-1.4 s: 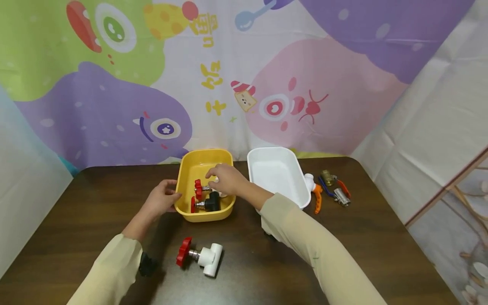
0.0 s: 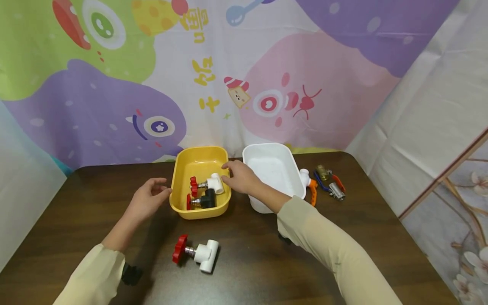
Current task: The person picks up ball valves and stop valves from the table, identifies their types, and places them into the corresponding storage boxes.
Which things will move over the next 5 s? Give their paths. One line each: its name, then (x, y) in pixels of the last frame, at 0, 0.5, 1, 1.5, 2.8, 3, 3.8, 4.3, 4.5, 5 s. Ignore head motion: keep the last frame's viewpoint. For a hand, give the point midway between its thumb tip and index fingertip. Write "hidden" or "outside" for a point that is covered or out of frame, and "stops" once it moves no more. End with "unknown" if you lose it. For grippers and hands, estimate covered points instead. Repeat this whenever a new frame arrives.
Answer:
white stop valve with large red handwheel: (196, 252) (196, 252) (196, 252) (196, 252) (198, 253) (197, 253) (198, 253) (196, 242) (195, 234) (193, 209)
left hand: (170, 183) (183, 190) (201, 222) (205, 237) (199, 249) (200, 249) (202, 250) (201, 239) (200, 231) (199, 208)

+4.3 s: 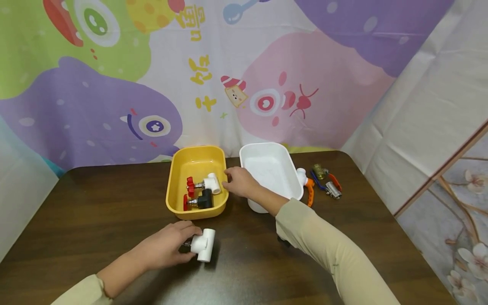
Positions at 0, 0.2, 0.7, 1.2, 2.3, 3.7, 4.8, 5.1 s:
white stop valve with large red handwheel: (194, 243) (192, 236) (191, 210) (190, 189) (195, 167) stops
left hand: (198, 240) (197, 232) (196, 209) (195, 189) (198, 169) stops

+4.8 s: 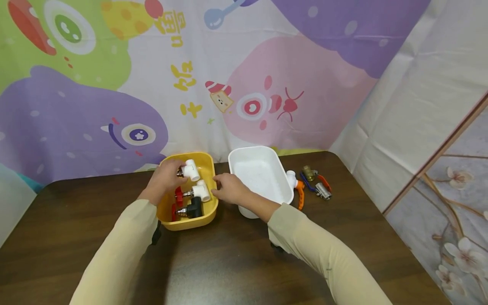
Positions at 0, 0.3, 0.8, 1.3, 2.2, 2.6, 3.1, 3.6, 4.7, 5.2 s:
white stop valve with large red handwheel: (185, 171) (186, 171) (187, 170) (187, 172) (188, 173) (190, 174) (190, 174) (190, 175) (186, 184) (186, 184)

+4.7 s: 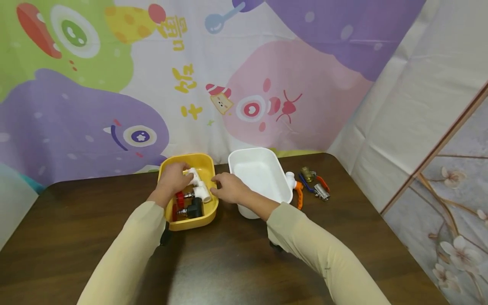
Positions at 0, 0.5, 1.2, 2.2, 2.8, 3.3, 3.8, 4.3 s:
left hand: (192, 170) (194, 165) (194, 162) (214, 166) (225, 172) (229, 173) (231, 174) (233, 179)
right hand: (211, 183) (213, 179) (228, 170) (249, 165) (261, 166) (271, 168) (276, 169) (282, 169)

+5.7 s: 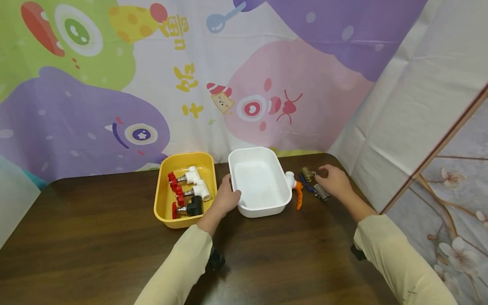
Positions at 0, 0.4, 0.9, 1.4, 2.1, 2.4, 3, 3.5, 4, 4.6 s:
right hand: (312, 171) (315, 175) (315, 181) (312, 185) (313, 186) (312, 184) (311, 185) (307, 186) (305, 188) (306, 184)

